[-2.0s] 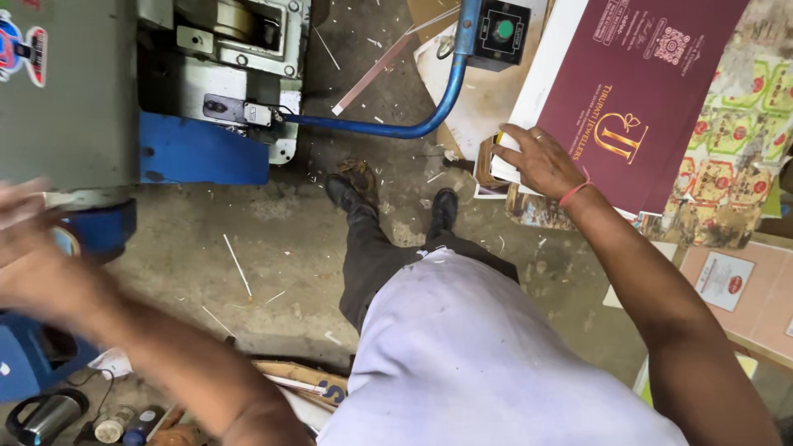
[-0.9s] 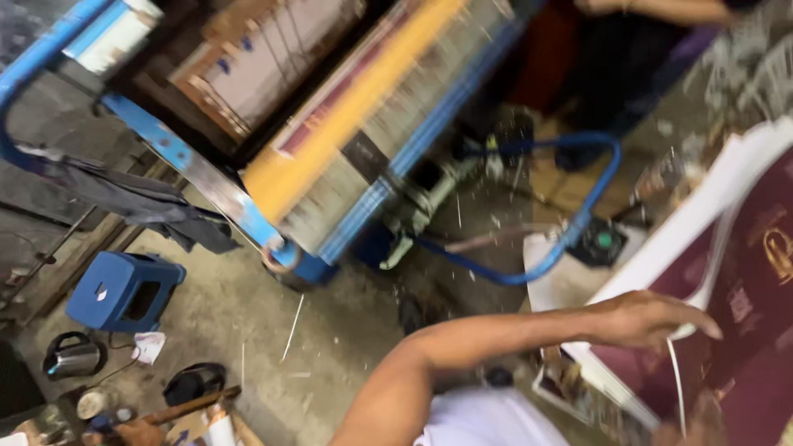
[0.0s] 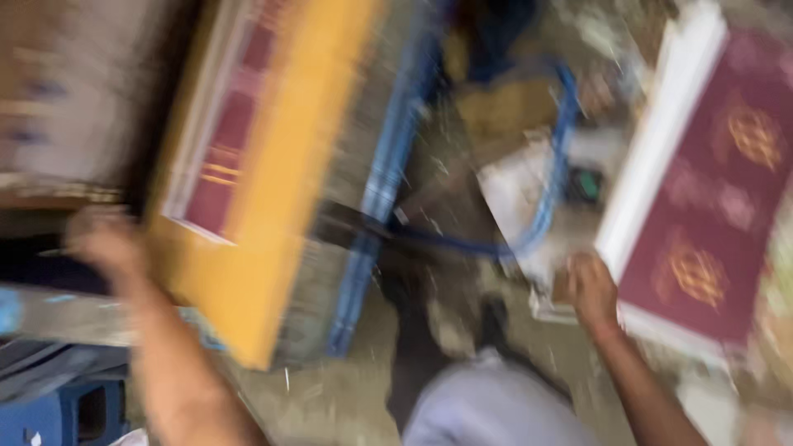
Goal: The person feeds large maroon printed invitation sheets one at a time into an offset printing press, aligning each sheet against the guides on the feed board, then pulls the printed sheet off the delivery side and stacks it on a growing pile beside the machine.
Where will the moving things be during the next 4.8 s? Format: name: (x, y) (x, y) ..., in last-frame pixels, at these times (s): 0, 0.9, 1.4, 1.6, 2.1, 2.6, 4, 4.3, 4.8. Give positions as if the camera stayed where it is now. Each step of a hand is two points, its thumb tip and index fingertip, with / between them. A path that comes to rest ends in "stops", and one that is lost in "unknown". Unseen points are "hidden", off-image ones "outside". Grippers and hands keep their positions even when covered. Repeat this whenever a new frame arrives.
maroon printed sheet: (700, 192) (690, 227) (675, 227) (672, 225) (666, 222) (663, 217) (634, 122) (454, 50) (269, 116)
left hand: (115, 218)/(110, 208) (544, 280)/(535, 253) (544, 271)/(542, 256) (546, 261)/(540, 258) (542, 273)/(535, 252) (546, 274)/(529, 253) (483, 201)/(494, 181) (324, 186)/(320, 169) (172, 211)/(168, 201)
right hand: (573, 268)/(572, 258) (575, 269)/(556, 259) (607, 236)/(610, 209) (584, 273)/(592, 235) (591, 284)/(591, 274) (587, 286)/(583, 279) (629, 264)/(641, 232) (502, 225)/(472, 199) (548, 229)/(551, 230)

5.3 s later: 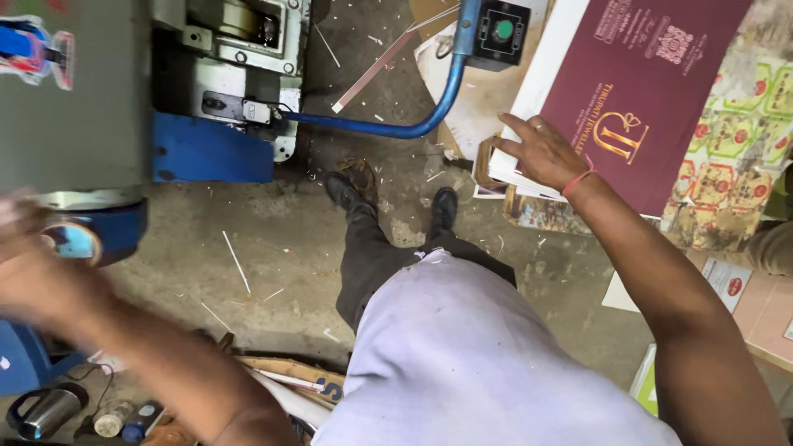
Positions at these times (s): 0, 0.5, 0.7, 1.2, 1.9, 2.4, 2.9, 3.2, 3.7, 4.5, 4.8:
maroon printed sheet: (632, 68) (615, 65) (607, 81) (615, 66) (638, 52) (650, 21) (671, 15) (734, 25) outside outside outside
maroon printed sheet: hidden hidden hidden hidden hidden hidden hidden hidden (608, 12) (608, 12) (591, 70)
left hand: (94, 184)/(75, 172) (476, 167)/(460, 134) (486, 162)/(473, 139) (485, 137)/(481, 140) (492, 137)/(493, 136) (482, 130)/(482, 106) (489, 105)/(494, 89) (598, 92)/(629, 75) (190, 56)/(169, 9) outside (106, 135)/(108, 120)
right hand: (523, 162)/(494, 143) (577, 149)/(580, 119) (652, 163)/(681, 143) (520, 154)/(521, 148) (494, 132)/(479, 116) (552, 125)/(548, 110) (557, 144)/(563, 122) (579, 165)/(603, 133) (463, 74)/(436, 32) (562, 156)/(568, 145) (505, 151)/(483, 128)

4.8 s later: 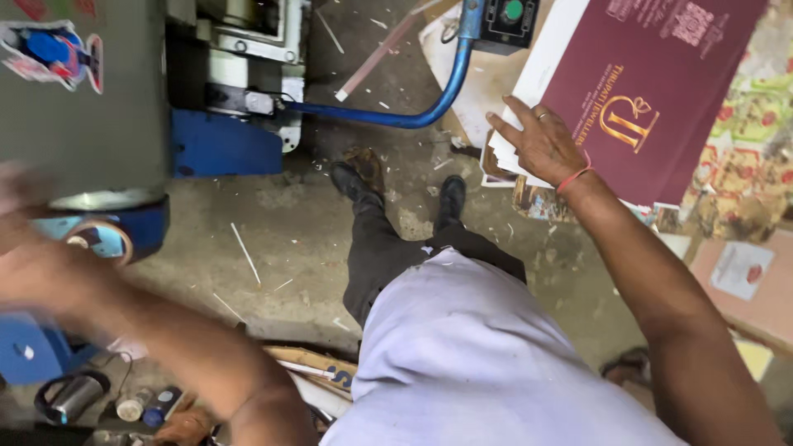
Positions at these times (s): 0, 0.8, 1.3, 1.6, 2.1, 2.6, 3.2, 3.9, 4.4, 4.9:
maroon printed sheet: (626, 68) (692, 25) outside outside outside (666, 44) (674, 33) outside outside hidden
maroon printed sheet: hidden hidden hidden hidden hidden hidden hidden (602, 9) (602, 9) (626, 57)
left hand: (103, 160)/(104, 145) (505, 115)/(506, 97) (459, 43)/outside (215, 68)/(195, 37) (439, 157)/(429, 109) (436, 167)/(442, 147) (470, 131)/(466, 107) (141, 48)/(122, 14) (1, 91)/outside unknown
right hand: (524, 151)/(500, 127) (512, 145)/(512, 113) (587, 137)/(625, 110) (444, 87)/(404, 43) (643, 197)/(653, 162) (552, 220)/(580, 204) (543, 211)/(567, 181) (424, 70)/(378, 34) (406, 105)/(402, 102) (517, 147)/(509, 131)

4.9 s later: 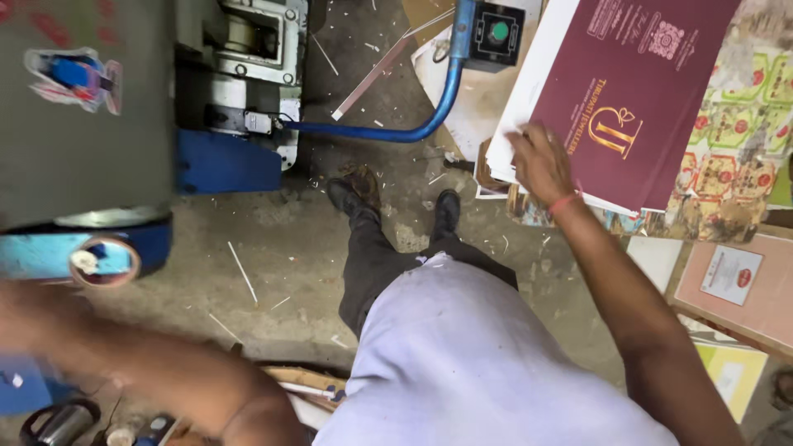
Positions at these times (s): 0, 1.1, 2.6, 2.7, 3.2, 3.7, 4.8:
maroon printed sheet: (613, 74) (616, 70) (656, 26) (654, 24) (672, 20) outside hidden
maroon printed sheet: hidden hidden hidden hidden hidden (637, 26) (599, 63)
right hand: (516, 160)/(508, 145) (622, 172)/(615, 171) (554, 127)/(551, 108) (577, 126)/(572, 109) (546, 177)/(569, 138) (529, 90)/(548, 43) (519, 160)/(510, 148)

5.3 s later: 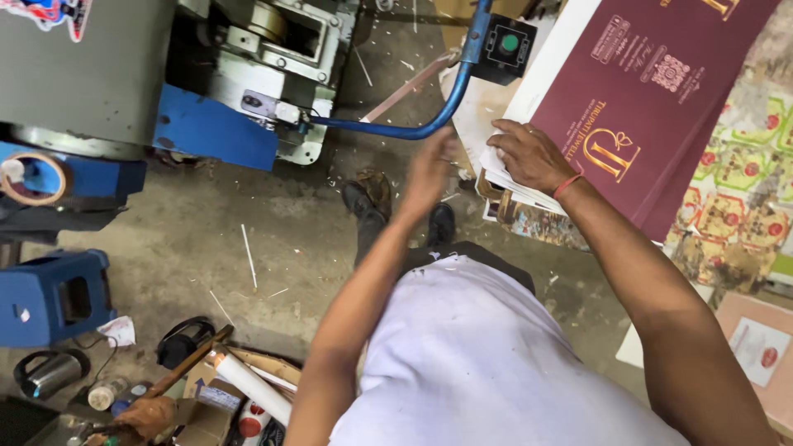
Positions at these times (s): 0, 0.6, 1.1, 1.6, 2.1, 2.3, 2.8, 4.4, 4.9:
maroon printed sheet: (626, 81) (636, 57) outside outside hidden hidden hidden hidden hidden
maroon printed sheet: hidden hidden (591, 59) (591, 59) (613, 89) (618, 82) (637, 49) hidden hidden
maroon printed sheet: hidden hidden hidden hidden hidden hidden hidden (601, 80) (623, 71)
left hand: (439, 156)/(443, 130) (579, 133)/(602, 111) (259, 50)/(250, 14) (97, 71)/(94, 62) (4, 145)/outside (268, 132)/(267, 122) (486, 134)/(490, 107) (36, 133)/(41, 128) (437, 159)/(441, 134)
right hand: (496, 157)/(485, 141) (563, 189)/(583, 154) (456, 113)/(434, 65) (442, 136)/(438, 125) (501, 165)/(508, 167) (511, 161)/(482, 144) (481, 139)/(475, 114) (532, 189)/(536, 182) (501, 152)/(489, 140)

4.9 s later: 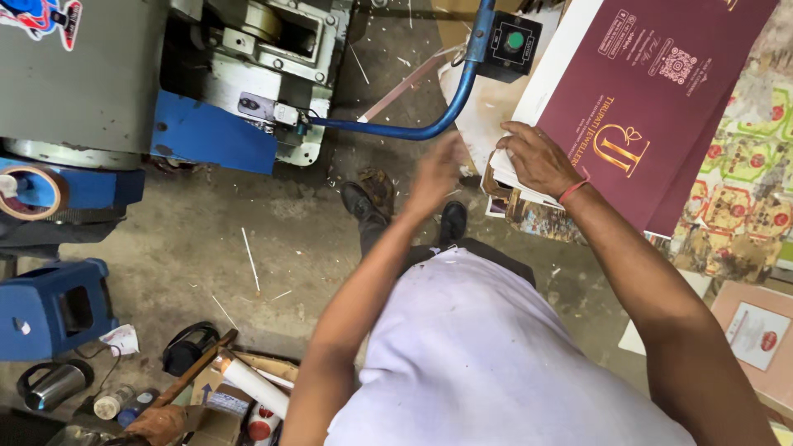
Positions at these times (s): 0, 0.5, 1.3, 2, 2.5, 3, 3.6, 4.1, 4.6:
maroon printed sheet: (632, 74) (644, 64) outside hidden hidden hidden outside hidden hidden
maroon printed sheet: hidden hidden (505, 1) (505, 1) (610, 57) (642, 44) outside outside hidden
left hand: (443, 164)/(446, 139) (528, 153)/(534, 144) (163, 91)/(155, 77) (72, 148)/(62, 137) (415, 143)/(420, 125) (534, 134)/(549, 132) (229, 53)/(224, 29) (22, 67)/(34, 63) unknown
right hand: (508, 156)/(496, 144) (529, 185)/(543, 151) (315, 102)/(295, 78) (560, 194)/(557, 193) (502, 151)/(490, 137) (521, 187)/(533, 146) (404, 77)/(373, 51) (515, 144)/(518, 140) (517, 152)/(500, 141)

